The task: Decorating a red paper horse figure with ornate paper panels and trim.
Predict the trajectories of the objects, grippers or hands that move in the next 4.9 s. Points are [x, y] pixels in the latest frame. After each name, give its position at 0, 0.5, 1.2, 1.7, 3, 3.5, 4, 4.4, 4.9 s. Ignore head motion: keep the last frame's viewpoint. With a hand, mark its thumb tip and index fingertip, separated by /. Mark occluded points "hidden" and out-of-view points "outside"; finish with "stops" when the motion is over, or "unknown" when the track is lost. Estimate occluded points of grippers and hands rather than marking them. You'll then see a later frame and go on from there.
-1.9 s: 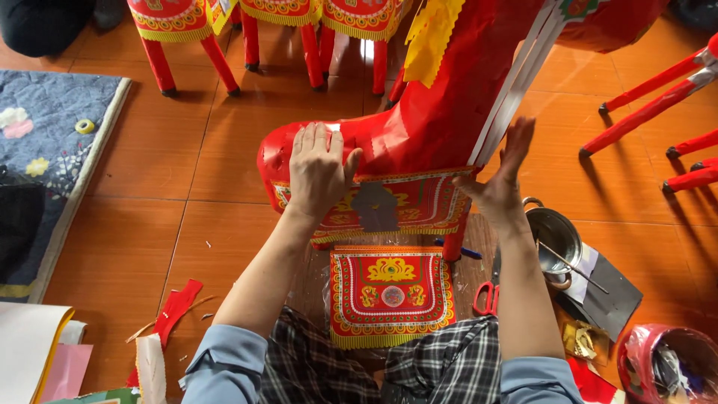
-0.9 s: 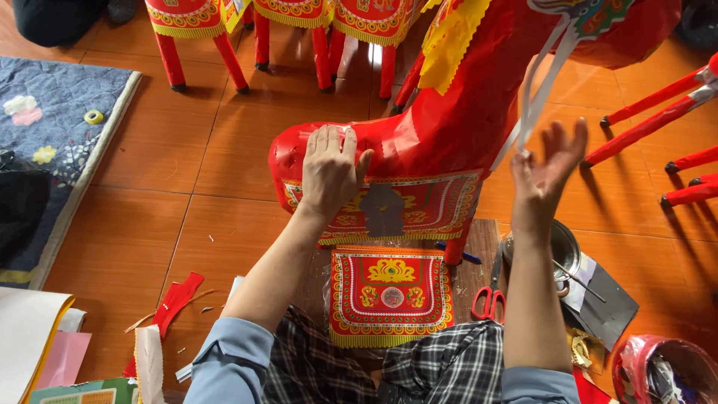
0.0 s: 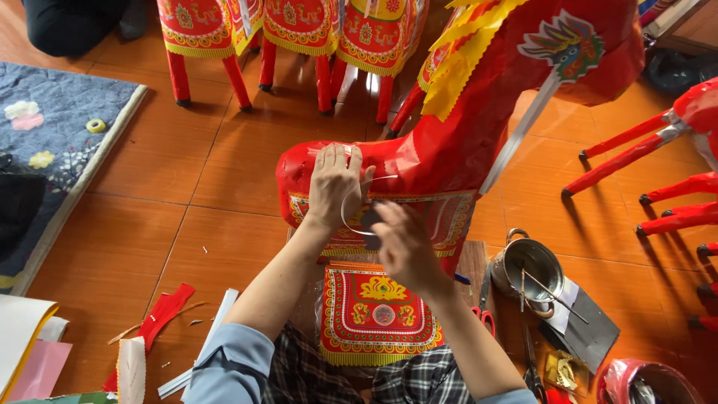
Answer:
red paper horse with yellow mane: [432, 159] [424, 163] [429, 161] [478, 174] stops
thin white paper strip: [343, 211] [326, 212] [344, 221] [420, 312] [441, 267] [439, 229] [471, 181] [476, 171] [474, 158]
left hand: [374, 167]/[355, 148] [334, 164]/[324, 123] [308, 200]/[297, 145] [360, 270]/[372, 275] [440, 242]/[452, 241] [440, 174]/[442, 174] [489, 146]/[485, 142] [503, 120]/[498, 114] [512, 93]/[505, 82]
right hand: [386, 237]/[372, 228] [377, 234]/[365, 213] [411, 231]/[401, 213] [448, 309]/[438, 283] [434, 367]/[433, 349] [430, 333]/[434, 308] [554, 88]/[580, 78] [530, 81]/[581, 61] [529, 67]/[589, 7]

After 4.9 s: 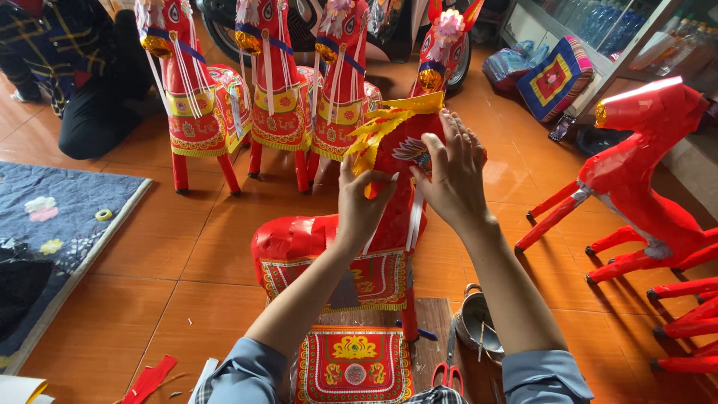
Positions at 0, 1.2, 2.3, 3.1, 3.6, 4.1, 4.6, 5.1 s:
thin white paper strip: [376, 228] hidden [377, 240] [378, 240] [378, 242] [375, 242] [374, 242] [393, 235]
left hand: [395, 184]/[390, 178] [403, 180]/[397, 177] [412, 166]/[405, 168] [414, 168]/[403, 169] [414, 173]/[406, 172] [419, 171]/[407, 176] [419, 179]/[410, 185] [411, 198]/[405, 196]
right hand: [410, 166]/[424, 136] [420, 159]/[417, 156] [426, 160]/[423, 158] [419, 161]/[421, 143] [420, 161]/[422, 121] [420, 159]/[422, 118] [420, 157]/[425, 117] [422, 158]/[427, 115]

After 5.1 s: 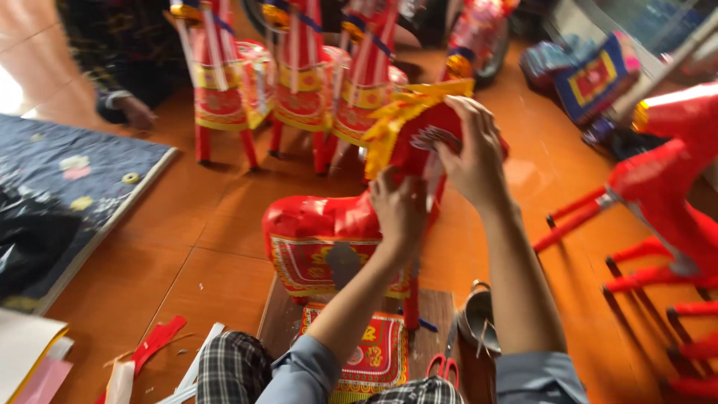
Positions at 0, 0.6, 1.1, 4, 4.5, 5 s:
thin white paper strip: [401, 219] [422, 214] [429, 197] stops
left hand: [423, 185]/[417, 182] [423, 192]/[423, 204] [381, 192]/[374, 190] unknown

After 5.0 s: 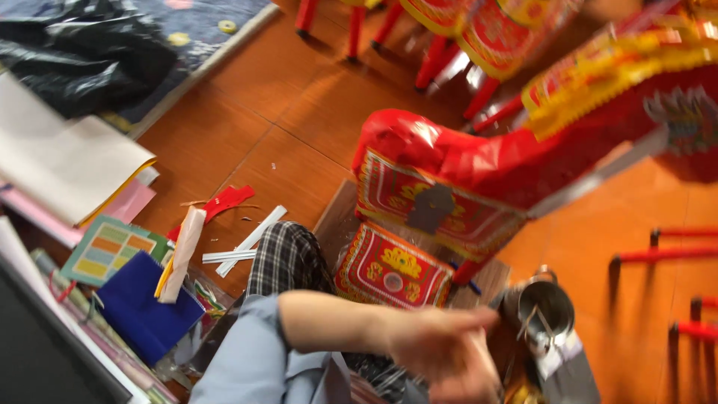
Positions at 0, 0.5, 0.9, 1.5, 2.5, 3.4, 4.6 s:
pink and green ornate paper panel with white back: hidden hidden outside outside outside [379, 306] [379, 280]
right hand: [468, 321]/[469, 319] outside outside outside outside [435, 332]/[428, 331] [514, 360]/[512, 352]

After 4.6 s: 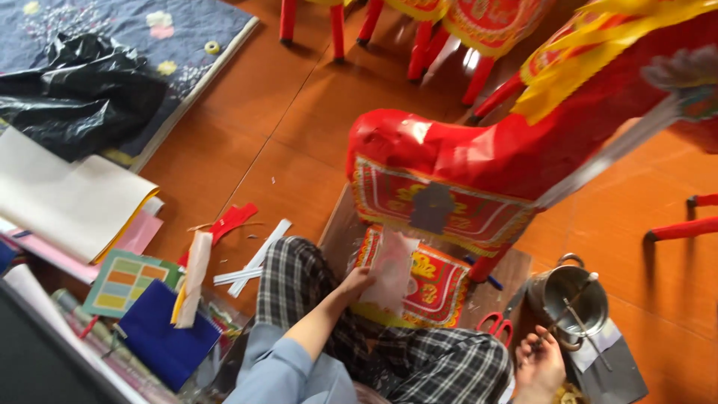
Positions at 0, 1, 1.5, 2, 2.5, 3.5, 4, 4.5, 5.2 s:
pink and green ornate paper panel with white back: [392, 270] [386, 266] [392, 263] [392, 266] [388, 267] [385, 264] [337, 276] [393, 268] [388, 259]
short wooden glue stick: [561, 314] [401, 265] [378, 324] [413, 325] [394, 296] hidden hidden hidden [562, 318]
left hand: [374, 283]/[383, 278] [370, 280]/[369, 284] [378, 268]/[372, 271] [377, 272]/[374, 273] [374, 279]/[374, 284] [371, 251]/[367, 235] [325, 298]/[348, 270] [363, 290]/[375, 287] [371, 257]/[372, 247]
right hand: [539, 338]/[537, 330] [398, 305]/[399, 281] [375, 340]/[374, 321] [413, 340]/[412, 325] [404, 327]/[401, 315] unknown

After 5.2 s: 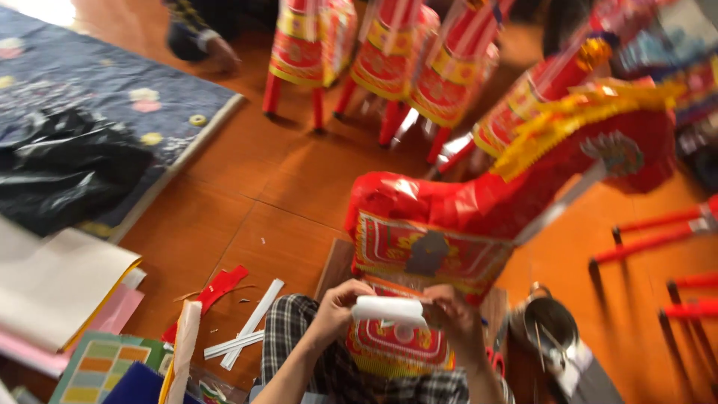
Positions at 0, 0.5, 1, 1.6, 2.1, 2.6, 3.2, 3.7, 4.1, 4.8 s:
pink and green ornate paper panel with white back: [390, 310] [425, 190] [422, 200] [425, 198] [424, 218] [425, 214] [424, 212] [422, 209] stops
left hand: [373, 309]/[373, 300] [405, 179]/[393, 179] [403, 184]/[404, 185] [416, 231]/[408, 184] [401, 232]/[409, 187] [399, 235]/[406, 192] [402, 236]/[408, 186] [395, 238]/[406, 185] [393, 241]/[405, 185] [385, 252]/[400, 218]
right hand: [432, 304]/[425, 300] [451, 191]/[459, 187] [449, 204]/[452, 191] [451, 202]/[453, 192] [398, 172]/[398, 171] [401, 174]/[399, 182] [397, 166]/[398, 180] [413, 173]/[429, 185] [421, 244]/[432, 198] [453, 329]/[446, 317]

